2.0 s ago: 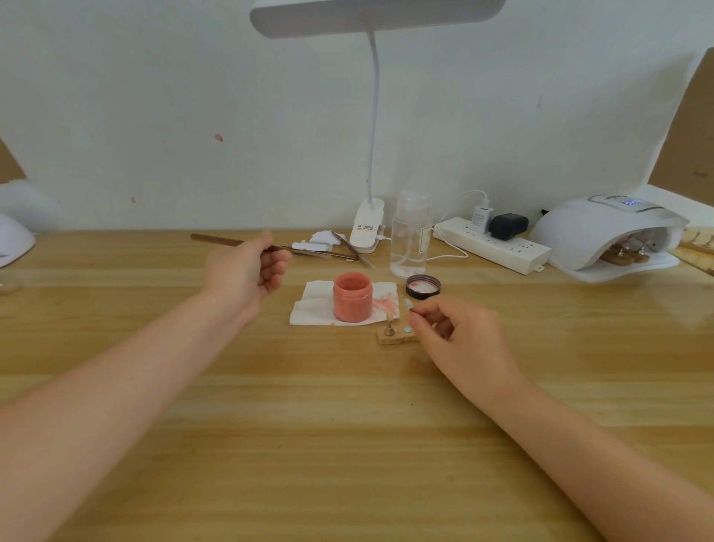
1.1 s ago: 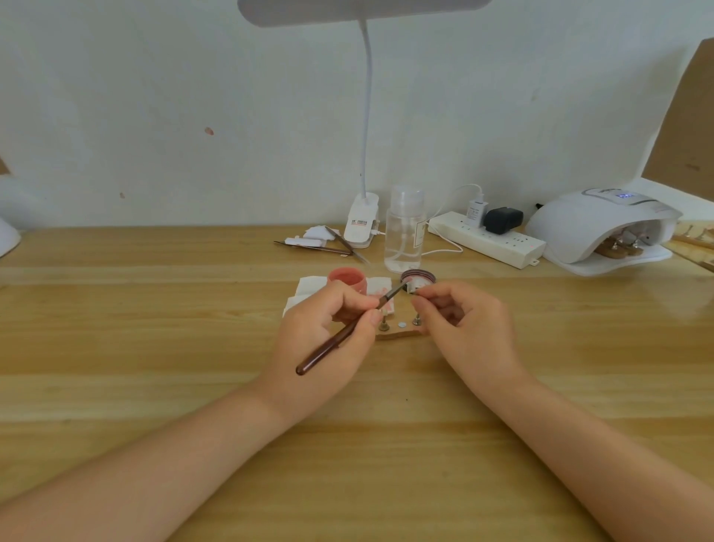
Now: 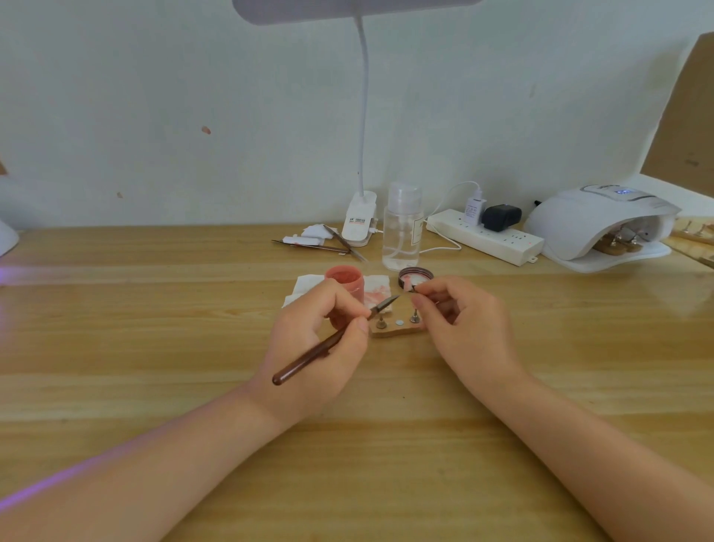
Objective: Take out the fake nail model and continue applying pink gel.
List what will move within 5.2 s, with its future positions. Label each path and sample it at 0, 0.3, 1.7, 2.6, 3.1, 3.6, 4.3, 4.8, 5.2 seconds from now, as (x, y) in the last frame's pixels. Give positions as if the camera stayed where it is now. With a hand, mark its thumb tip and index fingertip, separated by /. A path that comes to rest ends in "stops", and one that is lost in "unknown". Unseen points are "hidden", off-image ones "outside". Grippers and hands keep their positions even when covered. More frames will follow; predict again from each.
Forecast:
brown-handled nail brush: (338, 338) (351, 328) (335, 322) (330, 317) (347, 328) (343, 326) (337, 327) (334, 332) (352, 328)
left hand: (367, 317)/(368, 320) (375, 315)/(388, 304) (363, 297)/(372, 305) (356, 295)/(366, 295) (375, 315)/(383, 303) (376, 310)/(383, 304) (363, 307)/(374, 318) (367, 313)/(371, 315) (380, 321)/(389, 308)

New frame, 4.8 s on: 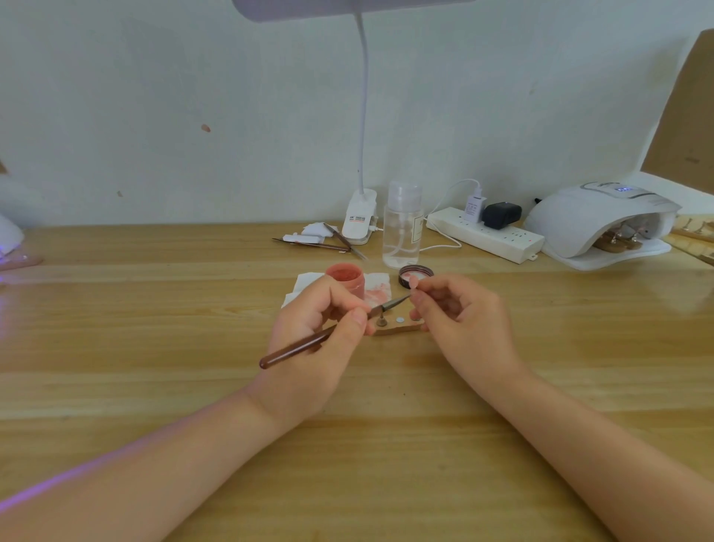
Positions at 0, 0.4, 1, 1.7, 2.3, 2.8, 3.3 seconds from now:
brown-handled nail brush: (335, 330) (353, 326) (337, 334) (322, 265) (315, 228) (305, 231) (263, 245)
left hand: (368, 310)/(372, 312) (380, 318)/(390, 305) (365, 315)/(373, 312) (347, 256)/(356, 260) (325, 232)/(325, 244) (318, 234)/(319, 243) (275, 248)/(276, 251)

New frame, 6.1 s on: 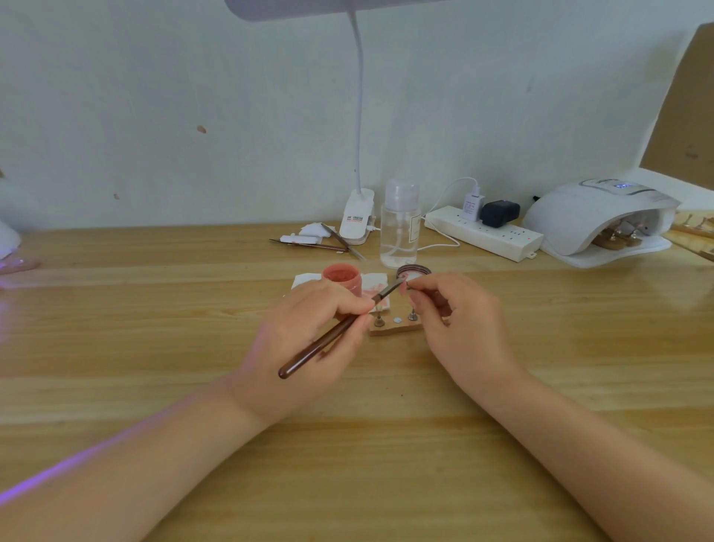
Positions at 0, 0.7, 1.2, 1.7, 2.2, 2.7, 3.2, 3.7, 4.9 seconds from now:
brown-handled nail brush: hidden hidden (336, 331) (335, 329) (328, 325) (321, 329) (323, 322) (322, 317) (316, 313)

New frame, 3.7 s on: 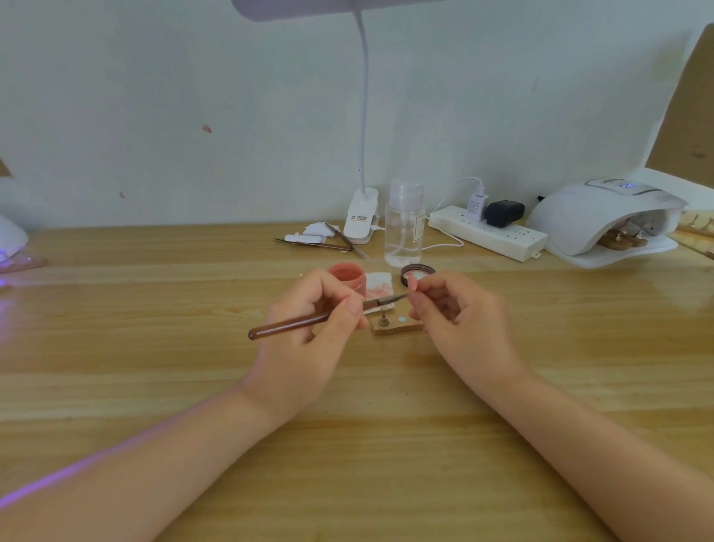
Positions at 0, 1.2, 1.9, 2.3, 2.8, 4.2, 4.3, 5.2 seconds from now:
brown-handled nail brush: (328, 315) (322, 312) (329, 310) (327, 315) (348, 322) (335, 329) (333, 324) (329, 299)
left hand: (358, 294)/(364, 310) (350, 290)/(354, 307) (364, 291)/(363, 303) (357, 293)/(359, 308) (376, 307)/(387, 298) (368, 307)/(370, 319) (360, 303)/(365, 315) (355, 283)/(360, 293)

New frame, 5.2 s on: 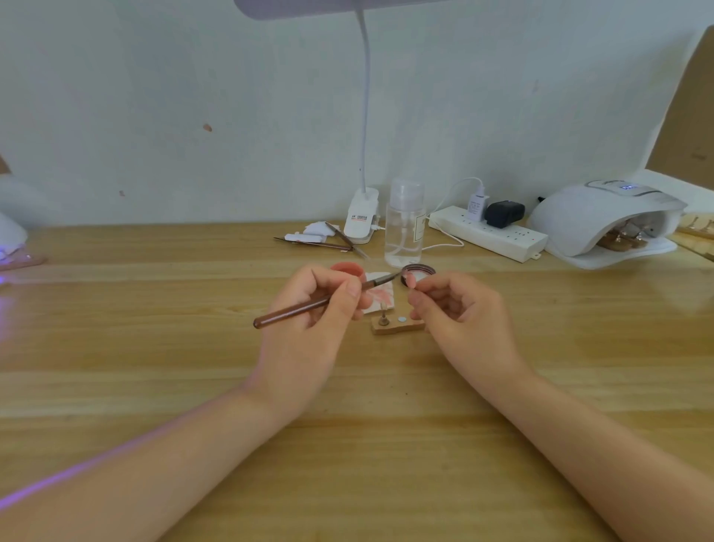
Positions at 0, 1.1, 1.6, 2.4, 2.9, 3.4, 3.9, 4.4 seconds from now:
brown-handled nail brush: (329, 298) (308, 300) (311, 301) (301, 297) (300, 296) (302, 295) (327, 310) (341, 324)
fake nail on metal stand: (412, 287) (422, 286) (407, 306) (412, 308) (413, 301) hidden hidden hidden
fake nail on metal stand: (384, 316) (384, 316) (384, 316) (393, 310) (392, 307) (389, 306) (403, 286) (403, 289)
left hand: (355, 283)/(360, 292) (321, 282)/(332, 294) (325, 282)/(337, 290) (312, 279)/(320, 289) (309, 281)/(315, 287) (313, 280)/(320, 288) (353, 293)/(362, 289) (371, 306)/(380, 294)
right hand: (405, 294)/(408, 287) (412, 286)/(416, 283) (404, 298)/(402, 310) (412, 305)/(423, 328) (388, 310)/(395, 315) (387, 307)/(393, 317) (402, 296)/(401, 287) (402, 294)/(400, 285)

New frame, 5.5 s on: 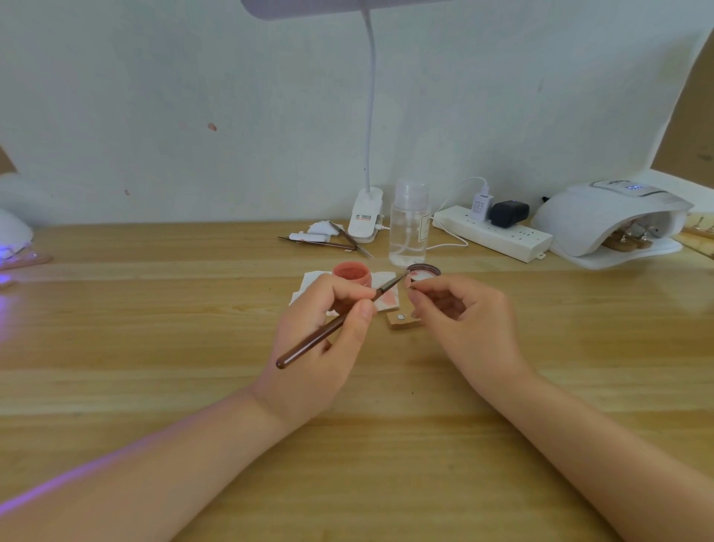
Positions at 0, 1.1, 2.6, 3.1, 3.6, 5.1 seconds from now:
brown-handled nail brush: (343, 318) (341, 311) (323, 281) (325, 226) (327, 233) (260, 230)
left hand: (372, 300)/(380, 298) (368, 295)/(378, 293) (350, 263)/(356, 280) (332, 228)/(338, 245) (334, 237)/(339, 251) (279, 225)/(284, 230)

